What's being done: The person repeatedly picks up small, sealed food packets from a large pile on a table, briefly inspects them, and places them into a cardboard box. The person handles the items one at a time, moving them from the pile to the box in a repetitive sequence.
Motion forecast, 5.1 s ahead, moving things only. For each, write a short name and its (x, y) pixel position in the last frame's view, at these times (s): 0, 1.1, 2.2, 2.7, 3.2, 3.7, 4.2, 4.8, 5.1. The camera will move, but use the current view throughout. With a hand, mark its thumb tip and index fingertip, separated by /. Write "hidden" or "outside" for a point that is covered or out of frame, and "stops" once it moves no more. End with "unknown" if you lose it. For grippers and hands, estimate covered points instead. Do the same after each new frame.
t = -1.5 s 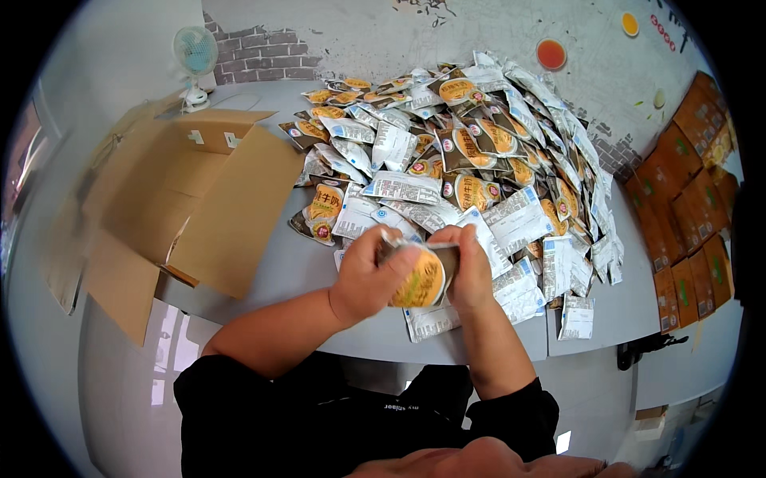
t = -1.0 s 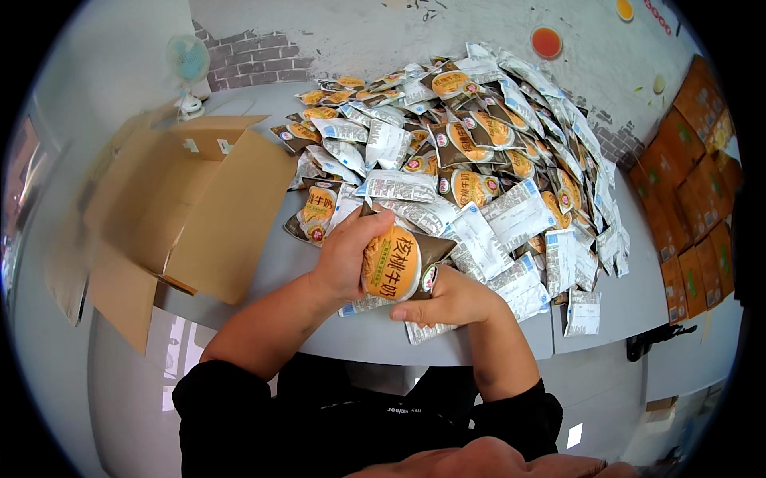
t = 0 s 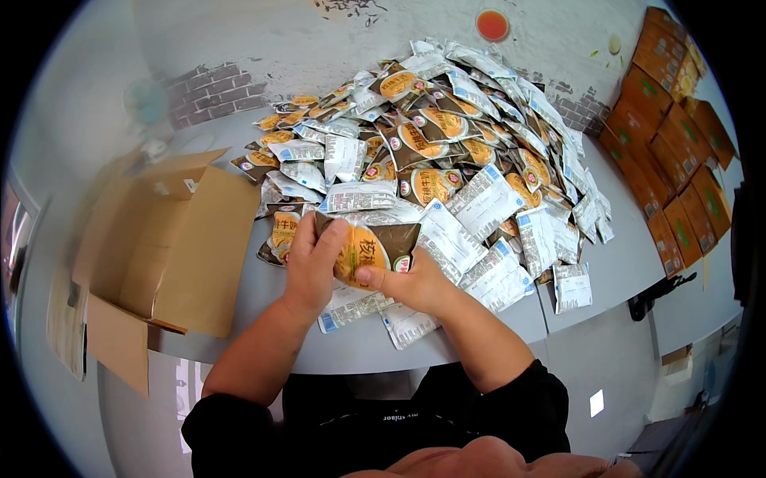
brown and orange walnut milk pouch: (366, 252) (365, 259) (385, 271) (382, 270) (368, 258) (355, 239) (339, 251) (339, 256) (343, 264)
left hand: (337, 225)/(336, 224) (358, 263)/(342, 228) (392, 280)/(381, 255) (383, 273)/(378, 251) (346, 249)/(349, 236) (330, 226)/(339, 206) (309, 208)/(333, 222) (309, 228)/(310, 197) (378, 273)/(355, 235)
right hand: (360, 273)/(357, 252) (374, 249)/(374, 242) (408, 209)/(390, 236) (409, 205)/(394, 234) (409, 209)/(393, 243) (351, 272)/(359, 264) (337, 287)/(360, 281) (341, 294)/(370, 293) (344, 302)/(366, 294)

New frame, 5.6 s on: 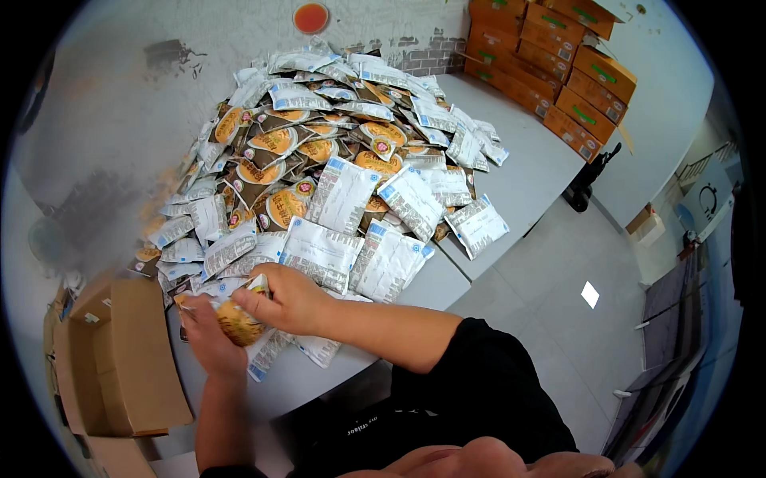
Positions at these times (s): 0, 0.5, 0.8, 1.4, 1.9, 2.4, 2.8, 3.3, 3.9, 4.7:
brown and orange walnut milk pouch: (237, 318) (254, 323) (273, 324) (263, 327) (232, 317) (234, 318) (241, 318) (241, 314) (249, 313) (227, 293)
left hand: (207, 299)/(206, 301) (236, 314)/(229, 317) (269, 339)/(251, 339) (249, 322)/(237, 319) (186, 300)/(205, 298) (190, 291)/(210, 311) (196, 292)/(197, 279) (219, 292)/(217, 302) (226, 304)/(223, 287) (203, 279)/(204, 273)
right hand: (237, 300)/(257, 297) (241, 281)/(261, 291) (246, 269)/(264, 297) (249, 263)/(262, 291) (250, 353)/(258, 341) (254, 353)/(256, 332) (252, 351)/(257, 339) (251, 339)/(261, 329) (241, 285)/(255, 287) (297, 214)/(285, 251)

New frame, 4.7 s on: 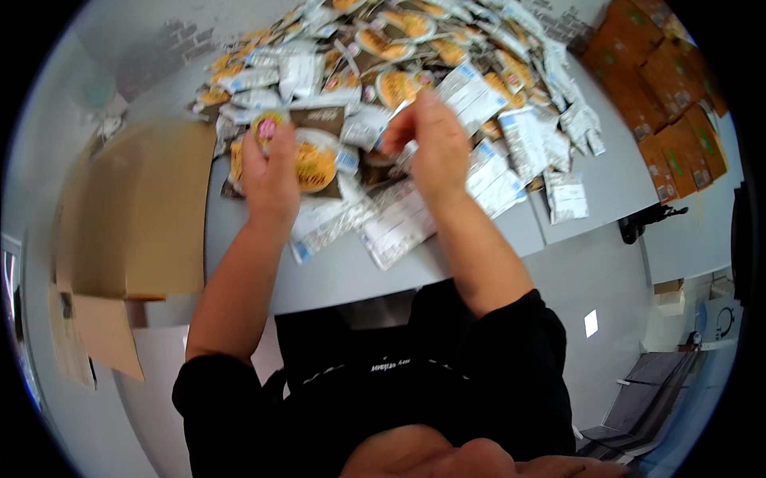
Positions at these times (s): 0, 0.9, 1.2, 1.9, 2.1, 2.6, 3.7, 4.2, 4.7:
brown and orange walnut milk pouch: (302, 153) (333, 174) (306, 171) (291, 172) (294, 171) (307, 188) (363, 209) (298, 266) (301, 253)
left hand: (281, 129)/(281, 125) (329, 163)/(310, 147) (268, 150)/(272, 133) (256, 159)/(283, 161) (260, 158)/(275, 153) (289, 185)/(301, 176) (346, 182)/(349, 165) (286, 247)/(296, 219) (292, 234)/(293, 207)
right hand: (431, 93)/(396, 127) (376, 335)/(386, 328) (366, 327)/(373, 322) (366, 302)/(372, 299) (368, 301)/(373, 298) (369, 300)/(375, 298) (501, 339)/(493, 347) (485, 324)/(482, 346) (481, 307)/(473, 327)

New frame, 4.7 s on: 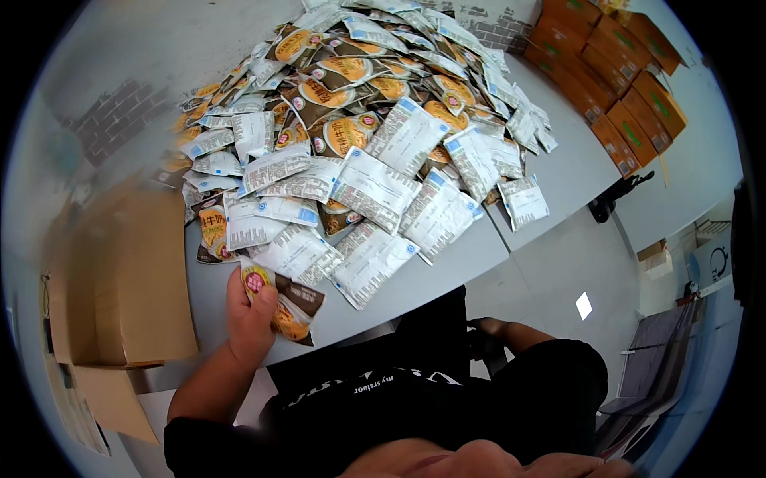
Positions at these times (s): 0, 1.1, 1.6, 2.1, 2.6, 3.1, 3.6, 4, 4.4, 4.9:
brown and orange walnut milk pouch: (285, 306) (297, 300) (297, 311) (289, 324) (284, 320) (288, 312) (289, 297) (298, 296) stops
left hand: (273, 290)/(269, 264) (278, 274)/(282, 251) (279, 286)/(283, 257) (281, 310)/(276, 282) (278, 309)/(278, 290) (273, 297)/(266, 267) (265, 268)/(267, 244) (276, 268)/(282, 250) (279, 281)/(286, 260) (270, 267)/(284, 249)
right hand: (467, 322)/(463, 342) (471, 336)/(476, 335) (470, 337)/(477, 336) (470, 341)/(477, 340) (473, 347)/(478, 346) (475, 351)/(480, 350) (478, 350)/(483, 350) (480, 347)/(484, 346) (479, 349)/(485, 348) (472, 350)/(475, 362)

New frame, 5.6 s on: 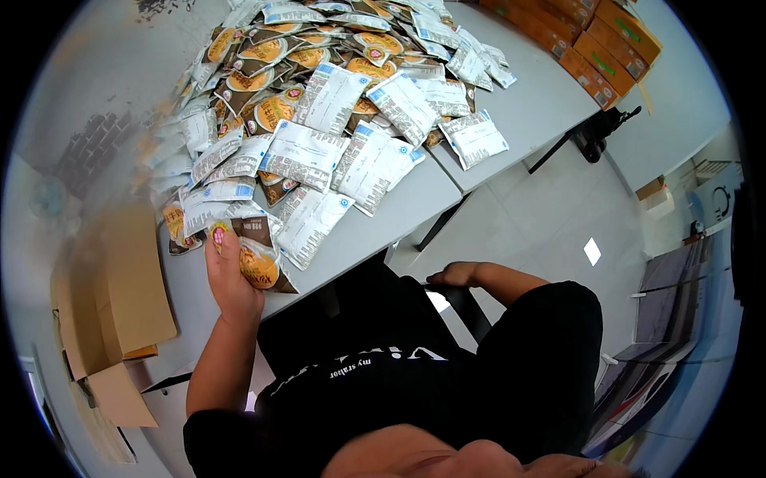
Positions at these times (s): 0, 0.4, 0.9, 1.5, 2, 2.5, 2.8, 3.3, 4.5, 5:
brown and orange walnut milk pouch: (255, 255) (259, 233) (218, 190) (237, 207) (263, 207) (258, 202) (243, 199) (241, 200) (252, 213) (256, 194)
left hand: (224, 235)/(232, 219) (227, 208)/(240, 193) (178, 191)/(195, 178) (206, 195)/(221, 184) (244, 214)/(243, 203) (239, 196)/(241, 189) (221, 195)/(229, 189) (218, 206)/(226, 195) (211, 182)/(236, 187) (239, 192)/(255, 200)
right hand: (430, 283)/(439, 287) (551, 126)/(553, 134) (204, 195)/(202, 173) (233, 160)/(233, 183) (259, 233)/(265, 205) (265, 160)/(257, 178) (234, 184)/(234, 180) (244, 229)/(238, 188) (252, 237)/(241, 217) (251, 188)/(254, 167)

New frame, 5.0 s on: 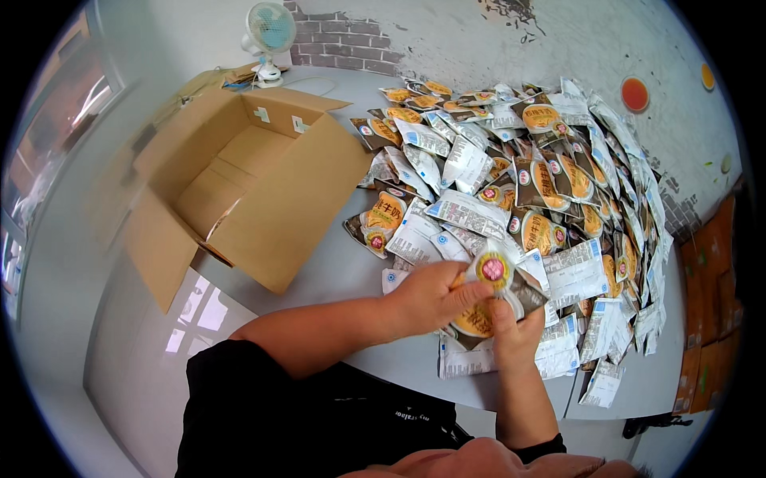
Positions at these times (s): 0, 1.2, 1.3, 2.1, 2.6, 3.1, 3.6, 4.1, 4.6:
brown and orange walnut milk pouch: (488, 300) (482, 311) (481, 311) (488, 297) (463, 308) (459, 309) (461, 307) (470, 290) (470, 308)
left hand: (486, 290)/(472, 292) (480, 303)/(474, 297) (477, 303)/(467, 297) (478, 275)/(466, 277) (465, 251)/(478, 272) (455, 244)/(474, 273) (461, 246)/(478, 269) (467, 253)/(464, 262) (468, 266)/(470, 275)
right hand: (497, 300)/(504, 274) (502, 294)/(487, 277) (491, 299)/(484, 282) (455, 319)/(460, 295) (438, 338)/(440, 310) (430, 343)/(430, 319) (434, 344)/(430, 311) (475, 306)/(478, 279) (468, 310)/(468, 289)

